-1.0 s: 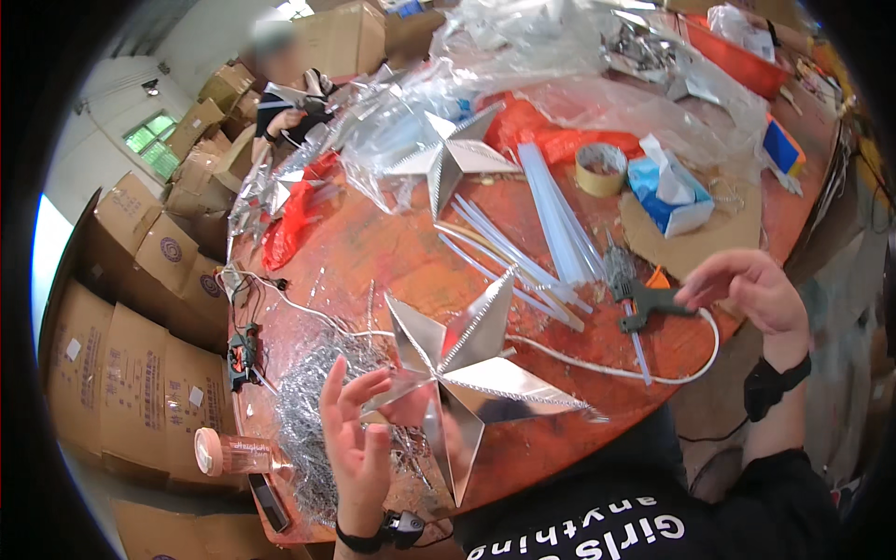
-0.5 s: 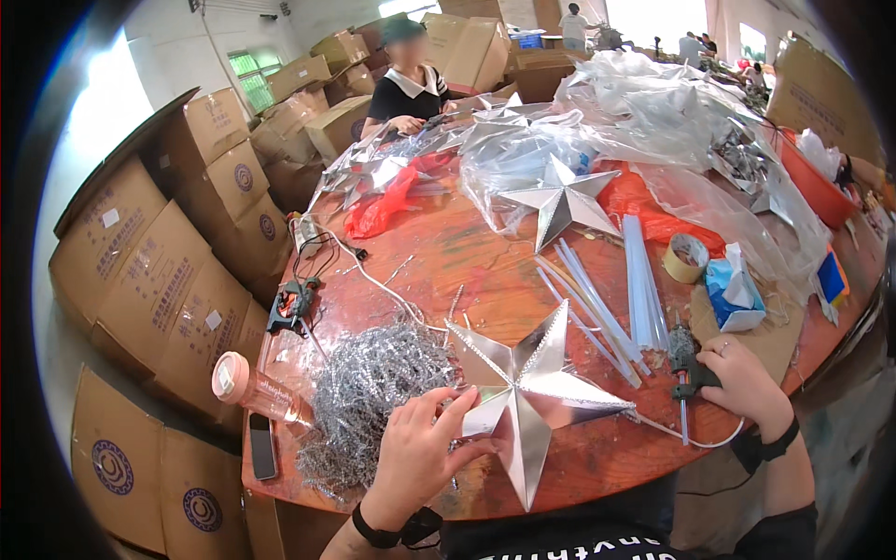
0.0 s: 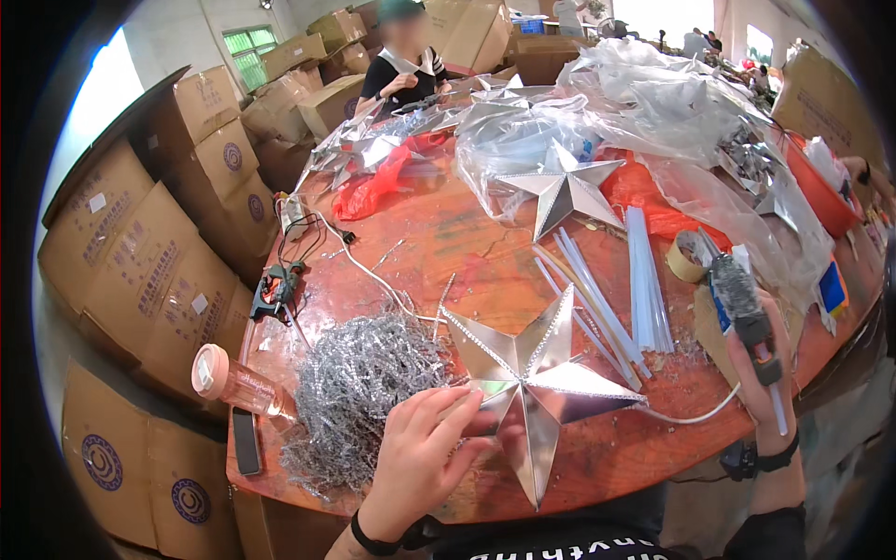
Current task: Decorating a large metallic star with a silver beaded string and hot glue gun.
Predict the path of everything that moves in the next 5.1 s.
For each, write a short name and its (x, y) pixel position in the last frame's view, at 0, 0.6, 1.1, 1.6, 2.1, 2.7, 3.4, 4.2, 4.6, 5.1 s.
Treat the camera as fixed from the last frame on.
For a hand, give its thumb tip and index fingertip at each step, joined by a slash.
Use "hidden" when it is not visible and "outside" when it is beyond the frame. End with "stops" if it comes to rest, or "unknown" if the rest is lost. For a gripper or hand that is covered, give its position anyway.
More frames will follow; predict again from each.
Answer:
dark green hot glue gun with foil-wrapped tip: (746, 319) (643, 394) (612, 404) (620, 450) (618, 476) (630, 500) (603, 424) (608, 433) (611, 437) (617, 480)
left hand: (475, 441)/(473, 397) (364, 406)/(353, 396) (362, 410)/(371, 398) (340, 413)/(337, 401) (348, 407)/(346, 396) (378, 414)/(375, 383) (504, 517)/(510, 507) (528, 524)/(539, 516) (531, 532)/(541, 520) (498, 529)/(501, 520)
right hand: (721, 345)/(741, 311) (659, 482)/(655, 381) (612, 481)/(638, 387) (622, 534)/(644, 427) (627, 548)/(655, 451) outside/(657, 473) (590, 514)/(637, 402) (592, 512)/(646, 406) (595, 515)/(652, 414) (614, 553)/(650, 454)

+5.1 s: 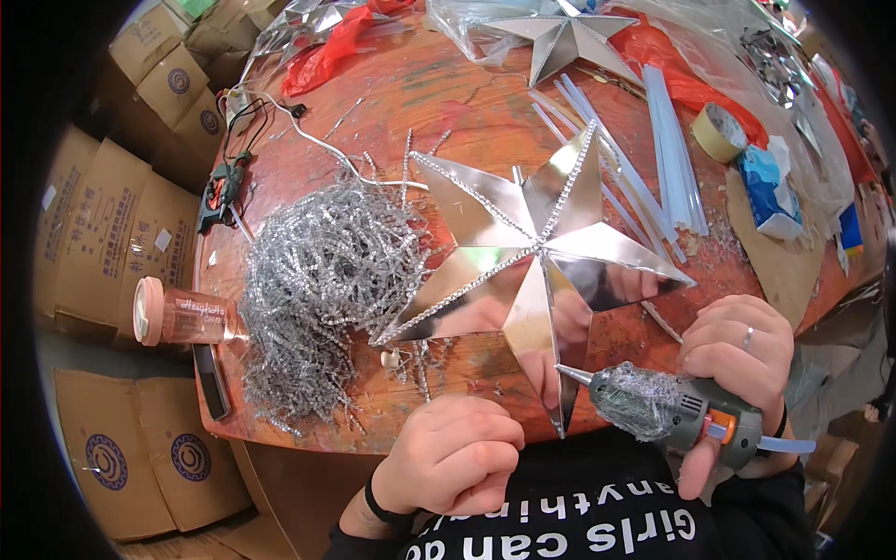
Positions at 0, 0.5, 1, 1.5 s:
dark green hot glue gun with foil-wrapped tip: (672, 409) (672, 461) (805, 295) (742, 226)
left hand: (507, 467)/(511, 459) (479, 459)/(471, 457) (374, 336)/(369, 300) (388, 381)/(370, 374)
right hand: (662, 510)/(705, 371) (669, 540)/(710, 417) (821, 338)/(795, 271) (751, 267)/(760, 229)

